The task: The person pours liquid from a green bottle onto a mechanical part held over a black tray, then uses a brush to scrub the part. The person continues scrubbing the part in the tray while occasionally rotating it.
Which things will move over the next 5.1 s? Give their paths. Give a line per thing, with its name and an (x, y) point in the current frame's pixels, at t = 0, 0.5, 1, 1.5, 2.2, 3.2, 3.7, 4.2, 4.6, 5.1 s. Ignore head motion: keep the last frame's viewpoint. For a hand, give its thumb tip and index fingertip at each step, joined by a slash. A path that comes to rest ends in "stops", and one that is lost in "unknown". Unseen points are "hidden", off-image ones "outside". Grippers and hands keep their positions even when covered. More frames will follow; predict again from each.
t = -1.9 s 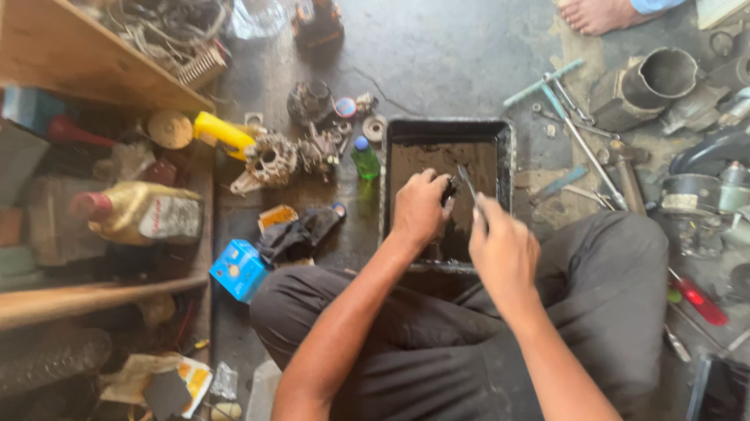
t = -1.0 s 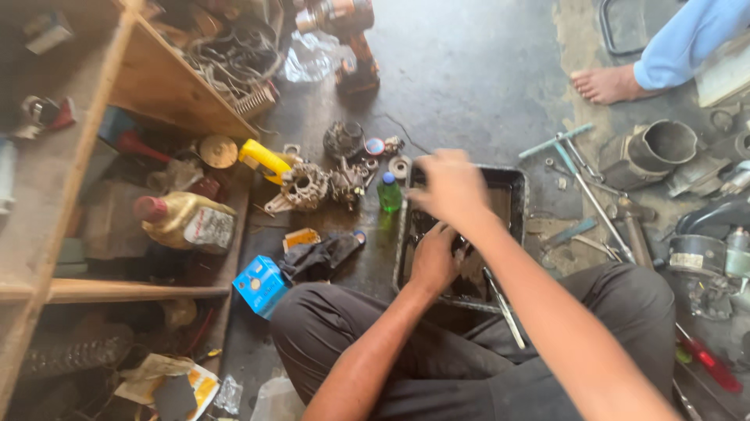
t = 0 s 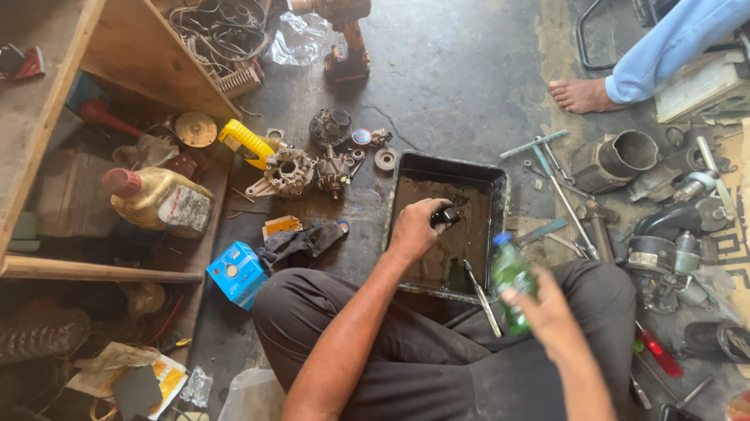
green plastic bottle with blue cap: (513, 284) (510, 268) (514, 266) (521, 266) (517, 267) (539, 281) (569, 268) (569, 254) (564, 257) (562, 262)
round vented metal alternator housing: (443, 216) (447, 220) (449, 224) (456, 229) stops
left hand: (447, 222)/(449, 201) (456, 234)/(453, 207) (455, 228)/(457, 210) (458, 237)/(461, 215) (461, 236)/(456, 215) (457, 223)/(453, 206) (451, 223)/(450, 207) (445, 224)/(450, 202) (430, 222)/(446, 200) (445, 224)/(447, 204)
right hand: (506, 290)/(516, 263) (507, 274)/(521, 252) (512, 271)/(527, 250) (520, 272)/(529, 250) (519, 271)/(526, 251) (542, 298)/(540, 268) (588, 265)/(562, 254) (537, 251)/(561, 243) (529, 252)/(551, 246) (524, 256)/(547, 254)

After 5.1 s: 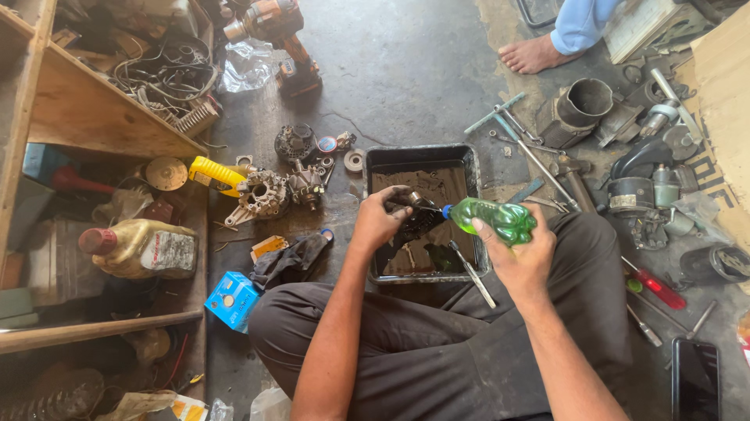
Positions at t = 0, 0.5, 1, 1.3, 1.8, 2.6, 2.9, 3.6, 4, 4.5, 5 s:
green plastic bottle with blue cap: (492, 220) (491, 220) (498, 220) (500, 223) (499, 225) (501, 224) (505, 221) (497, 227) (500, 224) (489, 228) (480, 232)
round vented metal alternator housing: (422, 215) (424, 216) (424, 217) (423, 220) (425, 220) (429, 211) (435, 207) (444, 217) (446, 224) (441, 219) (437, 217)
left hand: (410, 210)/(408, 191) (423, 214)/(413, 197) (419, 210)/(421, 192) (418, 213)/(420, 194) (428, 215)/(415, 200) (408, 209)/(407, 193) (408, 206)/(406, 190) (411, 202)/(414, 188) (411, 202)/(415, 192) (408, 200)/(411, 190) (404, 196)/(405, 188)
right hand: (479, 223)/(502, 216) (479, 225)/(502, 216) (487, 225)/(512, 212) (487, 227)/(512, 217) (482, 227)/(506, 218) (486, 226)/(511, 217) (492, 224)/(517, 214) (481, 228)/(508, 215) (485, 224)/(510, 211) (473, 228)/(499, 219) (465, 233)/(490, 222)

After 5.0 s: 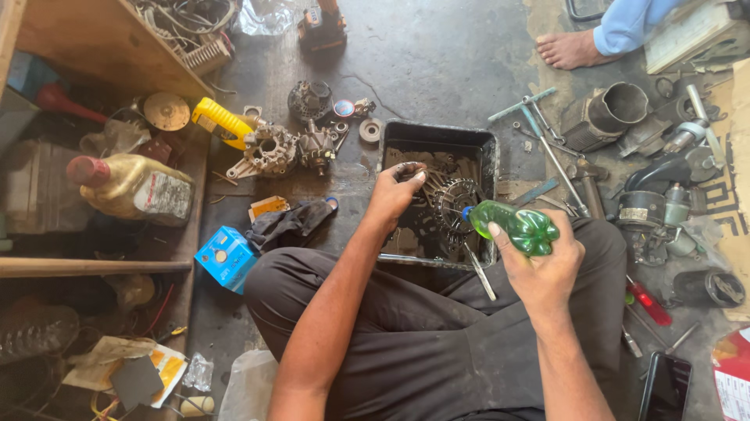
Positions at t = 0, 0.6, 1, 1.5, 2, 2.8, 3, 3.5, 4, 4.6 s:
green plastic bottle with blue cap: (511, 227) (505, 228) (502, 228) (510, 232) (509, 233) (513, 235) (521, 238) (522, 238) (523, 239) (528, 247)
round vented metal alternator housing: (454, 203) (445, 201) (441, 197) (438, 194) (436, 193) (434, 191) (437, 188) (446, 186) stops
left hand: (423, 176)/(425, 168) (426, 173)/(420, 172) (428, 174)/(418, 175) (424, 170)/(413, 170) (423, 169)/(415, 169) (419, 166)/(411, 166) (415, 165)/(408, 165) (408, 164)/(407, 160) stops
right hand: (495, 225)/(523, 219) (488, 226)/(515, 220) (486, 225)/(513, 218) (493, 228)/(519, 221) (492, 230)/(518, 224) (497, 233)/(524, 228) (505, 234)/(529, 228) (506, 235)/(533, 228) (508, 239)/(534, 231) (519, 252)/(541, 242)

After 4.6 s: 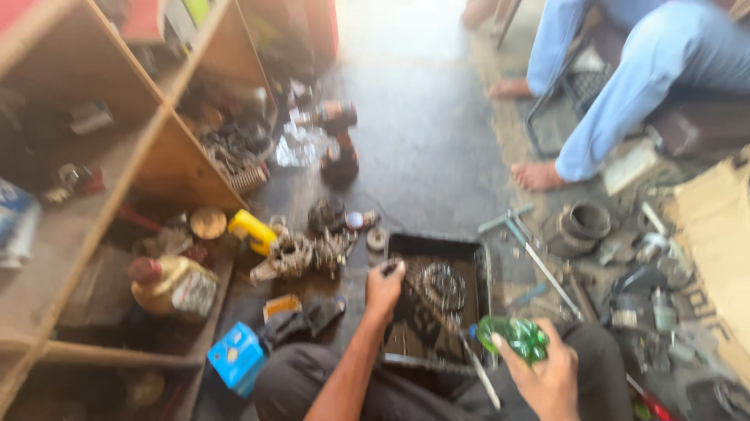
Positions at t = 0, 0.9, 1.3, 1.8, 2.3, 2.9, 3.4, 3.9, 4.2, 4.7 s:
green plastic bottle with blue cap: (510, 338) (504, 331) (494, 326) (490, 319) (493, 316) (499, 319) (496, 320) (503, 325) (503, 324) (487, 329)
round vented metal alternator housing: (439, 287) (442, 295) (441, 299) (445, 306) stops
left hand: (402, 267)/(404, 267) (405, 266)/(407, 262) (410, 269)/(412, 266) (417, 272)/(417, 267) (422, 276)/(421, 270) (419, 275)/(421, 268) stops
right hand: (502, 342)/(520, 333) (493, 331)/(513, 323) (483, 328)/(503, 318) (478, 319)/(499, 311) (480, 315)/(502, 309) (484, 316)/(506, 311) (480, 319)/(502, 314) (491, 323)/(513, 319) (490, 322)/(511, 317) (474, 329)/(494, 322)

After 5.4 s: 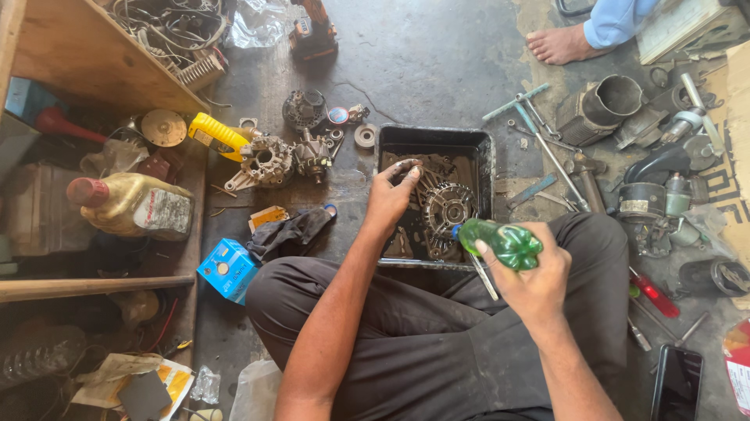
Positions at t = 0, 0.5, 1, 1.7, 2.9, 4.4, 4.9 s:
green plastic bottle with blue cap: (498, 242) (524, 234) (518, 241) (513, 243) (543, 220) (533, 204) (526, 206)
left hand: (417, 171)/(420, 164) (415, 169)/(418, 163) (410, 166)/(415, 160) (408, 163)/(413, 158) (421, 172)/(428, 162) (430, 185)/(438, 172) (431, 190)/(439, 175)
right hand: (483, 242)/(508, 232) (510, 232)/(536, 224) (506, 240)/(530, 232) (498, 245)/(524, 234) (527, 219)/(557, 214) (515, 202)/(544, 198) (510, 202)/(538, 199)

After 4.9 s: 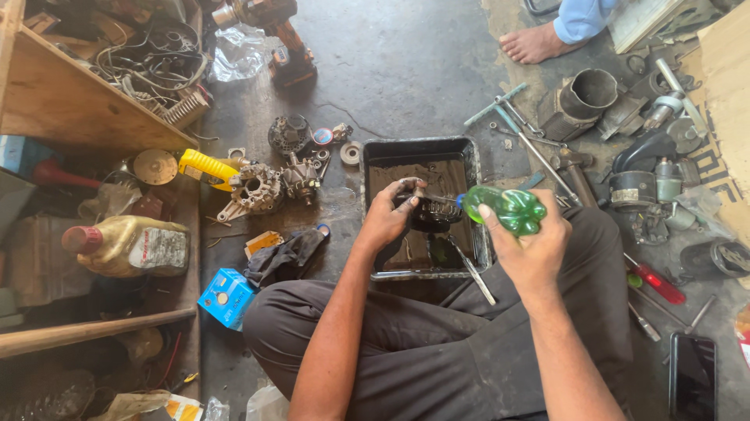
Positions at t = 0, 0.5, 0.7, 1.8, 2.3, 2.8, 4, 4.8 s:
green plastic bottle with blue cap: (502, 209) (507, 209) (506, 211) (492, 221) (489, 222) (488, 221) (519, 211) (526, 210)
round vented metal alternator housing: (435, 209) (434, 210) (434, 210) (426, 219) (425, 215) (426, 215) (447, 209) (451, 208)
left hand: (416, 200)/(421, 185) (411, 195)/(417, 181) (402, 203)/(416, 183) (402, 197)/(417, 185) (400, 199)/(416, 183) (401, 201)/(416, 182) (419, 201)/(412, 195) (427, 208)/(429, 194)
right hand: (485, 208)/(512, 202) (492, 208)/(518, 203) (490, 209)/(518, 204) (476, 220)/(500, 212) (473, 222)/(497, 213) (470, 220)/(497, 214) (504, 211)/(530, 203) (512, 209)/(540, 208)

